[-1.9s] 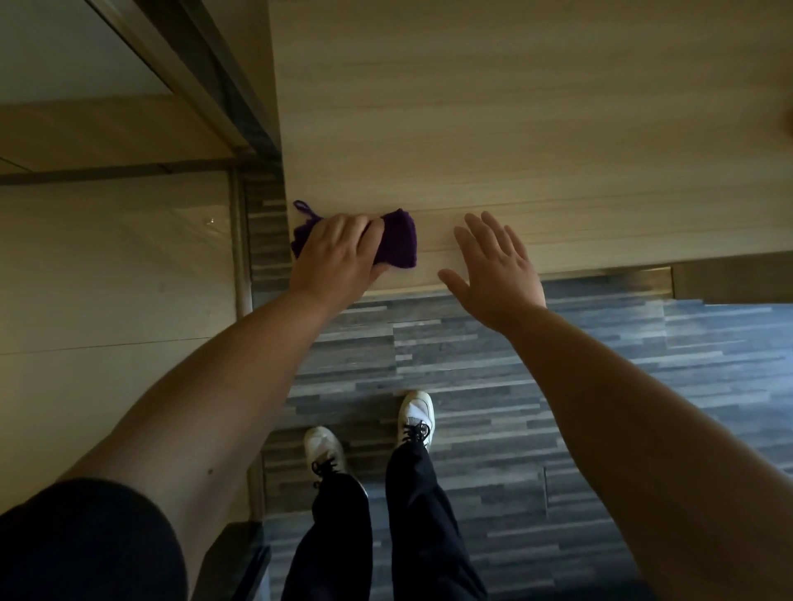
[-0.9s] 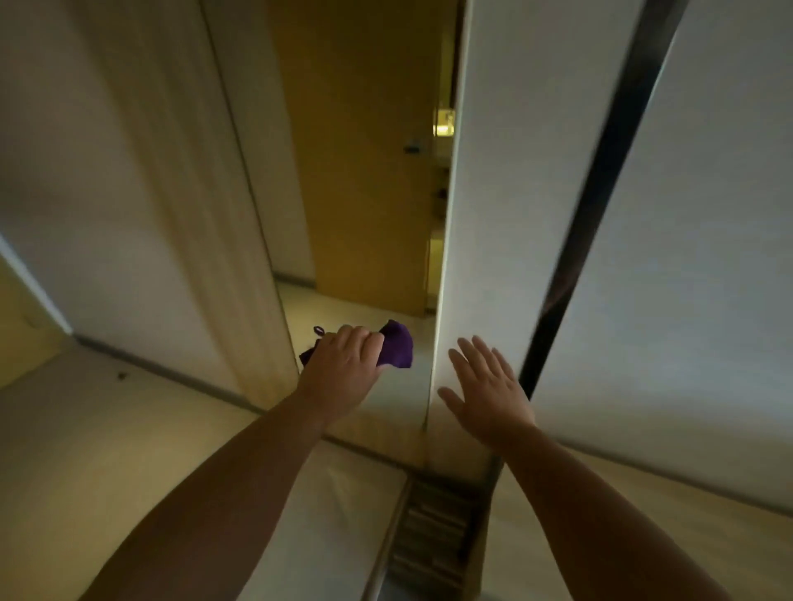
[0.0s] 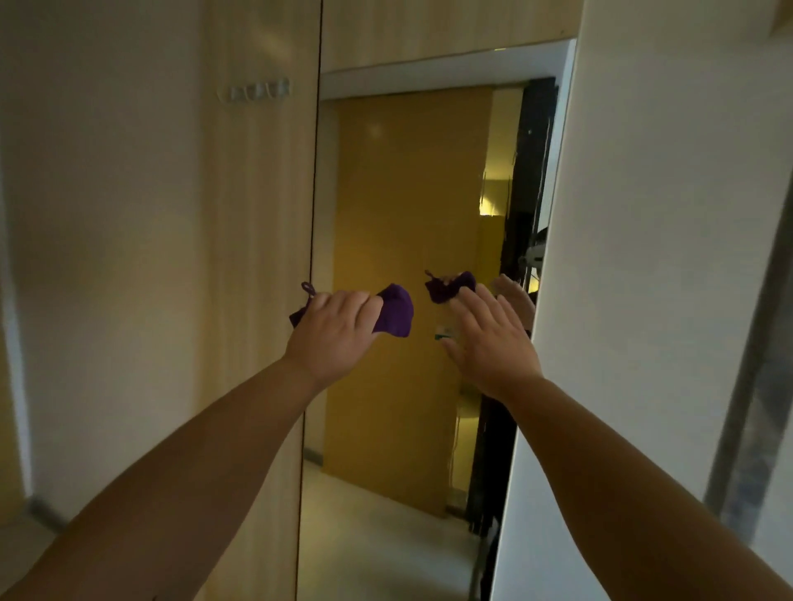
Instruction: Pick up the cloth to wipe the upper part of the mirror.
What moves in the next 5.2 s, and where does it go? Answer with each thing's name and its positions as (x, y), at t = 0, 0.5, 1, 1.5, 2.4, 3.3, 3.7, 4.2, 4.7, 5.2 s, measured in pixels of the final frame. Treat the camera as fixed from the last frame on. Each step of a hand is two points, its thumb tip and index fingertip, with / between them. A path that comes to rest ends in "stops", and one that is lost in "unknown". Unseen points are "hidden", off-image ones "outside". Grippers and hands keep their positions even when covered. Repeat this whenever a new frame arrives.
purple cloth: (354, 312) (354, 232) (341, 183) (345, 78) (342, 217) (376, 95) (396, 92) (383, 205) (382, 223) (404, 134)
left hand: (379, 326)/(370, 300) (368, 239)/(363, 219) (353, 189)/(350, 169) (359, 82)/(357, 59) (357, 230)/(356, 204) (390, 97)/(390, 72) (414, 100)/(415, 68) (400, 218)/(401, 190) (393, 229)/(399, 210) (414, 131)/(415, 111)
right hand: (440, 336)/(451, 296) (427, 230)/(439, 203) (411, 178)/(425, 149) (411, 174)/(429, 149) (410, 176)/(428, 152) (455, 161)/(478, 131) (456, 160)/(478, 132) (455, 159)/(479, 131) (506, 158)/(527, 132) (506, 158)/(526, 132)

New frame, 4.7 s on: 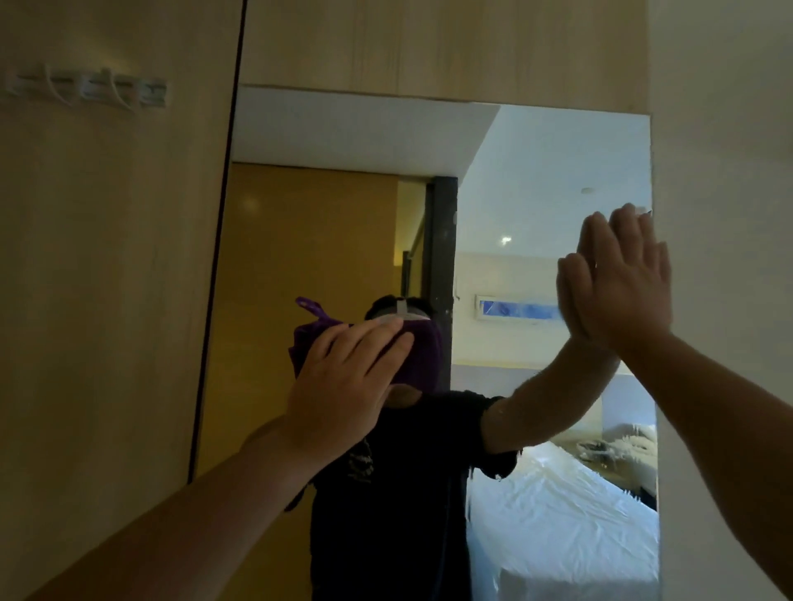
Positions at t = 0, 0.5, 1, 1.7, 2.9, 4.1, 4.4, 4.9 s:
purple cloth: (368, 354) (423, 202) (482, 126) (462, 344) (549, 218) (615, 130) (613, 113) (599, 287)
left hand: (389, 366)/(399, 330) (446, 199)/(439, 168) (516, 139)/(517, 92) (496, 370)/(495, 326) (582, 240)/(582, 197) (645, 141)/(644, 104) (644, 120)/(649, 86) (629, 313)/(636, 270)
right hand: (580, 255)/(596, 222) (583, 257)/(598, 222) (578, 256)/(595, 220) (581, 256)/(598, 219) (621, 272)/(624, 230) (656, 268)/(675, 228) stops

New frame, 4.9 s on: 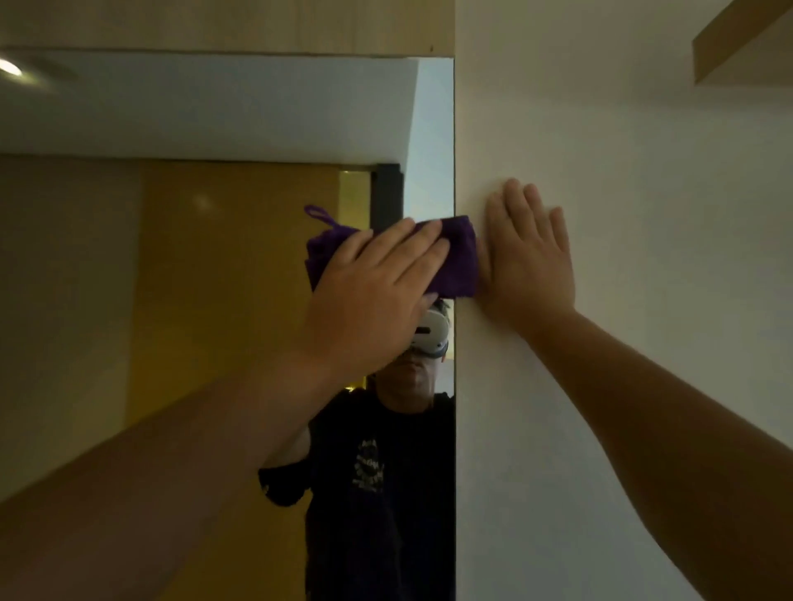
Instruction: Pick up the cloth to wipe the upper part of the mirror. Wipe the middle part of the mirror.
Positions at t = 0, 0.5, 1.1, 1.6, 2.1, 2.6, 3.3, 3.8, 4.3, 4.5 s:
purple cloth: (393, 259) (385, 404) (213, 400) outside outside outside outside (75, 331) (136, 394) (138, 552)
left hand: (429, 287)/(435, 237) (401, 423)/(432, 384) (244, 417)/(254, 369) outside (20, 388)/outside (40, 455)/(44, 397) outside (91, 349)/(109, 304) (165, 431)/(180, 369) (163, 599)/(175, 533)
right hand: (474, 235)/(499, 191) (479, 237)/(499, 195) (406, 355)/(410, 354) (94, 479)/(124, 417) (158, 466)/(191, 399) (154, 464)/(199, 397) (202, 448)/(257, 381) (258, 452)/(289, 391) stops

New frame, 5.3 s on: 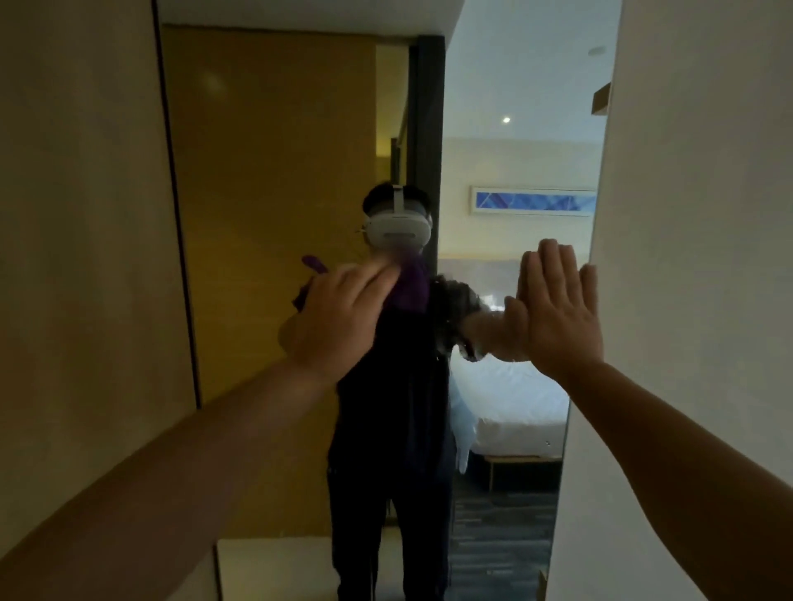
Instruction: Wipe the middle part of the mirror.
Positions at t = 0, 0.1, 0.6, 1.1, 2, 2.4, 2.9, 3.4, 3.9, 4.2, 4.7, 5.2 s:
purple cloth: (364, 286) (389, 209) (455, 226) (447, 394) (529, 147) (529, 316) (514, 441) (458, 435) (257, 496) (207, 486) (237, 418) (256, 438)
left hand: (377, 296)/(389, 262) (407, 225)/(415, 185) (483, 249)/(486, 207) (461, 407)/(482, 378) (558, 165)/(565, 119) (559, 339)/(565, 300) (530, 453)/(547, 431) (458, 444)/(491, 417) (263, 498)/(291, 471) (219, 488)/(239, 461) (255, 422)/(259, 401) (280, 455)/(281, 422)
right hand: (515, 296)/(538, 254) (513, 295)/(537, 252) (528, 296)/(535, 255) (533, 295)/(535, 258) (598, 304)/(619, 262) (596, 302)/(622, 262) (597, 302)/(623, 262) (588, 330)/(602, 291) (403, 461)/(415, 402) (348, 458)/(359, 407) (347, 452)/(358, 406) (351, 446)/(363, 406)

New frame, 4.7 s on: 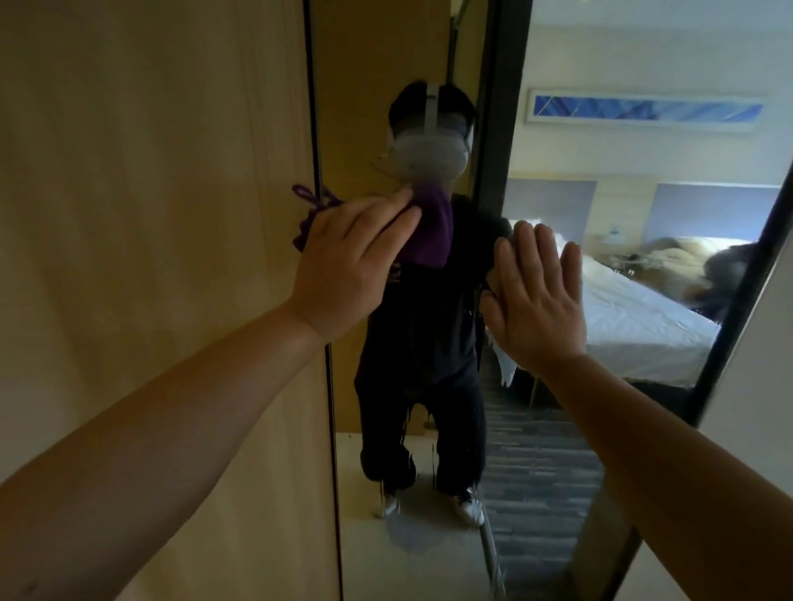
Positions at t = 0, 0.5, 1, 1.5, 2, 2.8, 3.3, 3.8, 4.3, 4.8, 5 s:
purple cloth: (375, 228) (382, 269) (373, 452) (432, 241) (484, 241) (469, 417) (631, 123) (554, 370) (548, 422) (699, 206) (727, 203)
left hand: (392, 239)/(408, 202) (408, 291)/(413, 250) (385, 461)/(405, 443) (444, 253)/(469, 218) (511, 265)/(522, 220) (484, 418)/(504, 402) (632, 148)/(681, 102) (566, 386)/(597, 359) (566, 431)/(585, 415) (719, 217)/(752, 187) (750, 225)/(772, 188)
right hand: (486, 291)/(505, 236) (487, 288)/(512, 236) (489, 285)/(512, 235) (572, 316)/(605, 261) (574, 318)/(612, 267) (602, 317)/(639, 266) (642, 318)/(672, 269) (654, 310)/(677, 269) (676, 311)/(696, 267) (765, 328)/(789, 279) (758, 329)/(782, 282)

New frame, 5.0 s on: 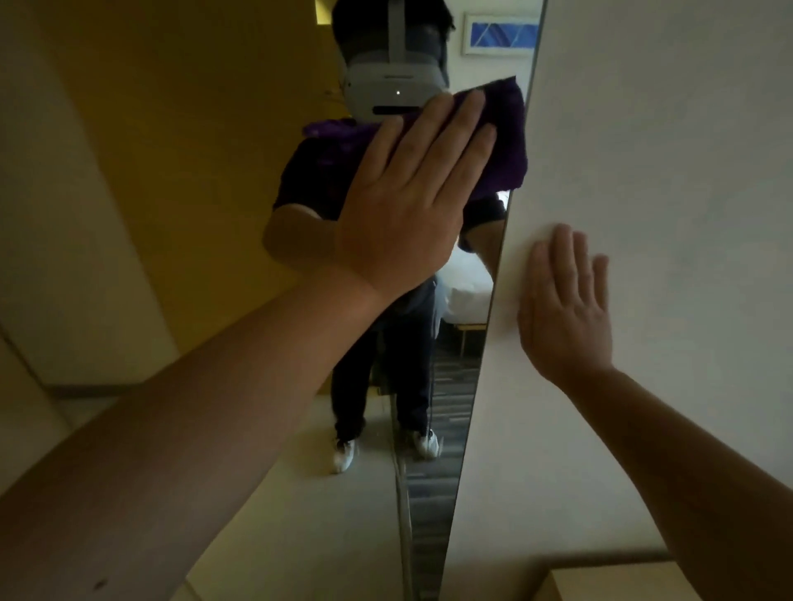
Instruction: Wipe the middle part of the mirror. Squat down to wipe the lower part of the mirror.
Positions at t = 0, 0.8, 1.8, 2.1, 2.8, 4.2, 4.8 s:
purple cloth: (430, 146) (419, 422) (56, 406) (104, 446) (131, 510) (193, 539) (152, 484)
left hand: (455, 175)/(480, 124) (435, 439)/(458, 412) (52, 414)/(104, 373) (112, 448)/(133, 419) (153, 504)/(147, 497) (211, 541)/(216, 530) (171, 483)/(168, 477)
right hand: (527, 292)/(547, 238) (523, 290)/(549, 239) (249, 402)/(269, 336) (251, 457)/(236, 406) (268, 490)/(271, 458) (275, 469)/(287, 435) (303, 472)/(320, 435)

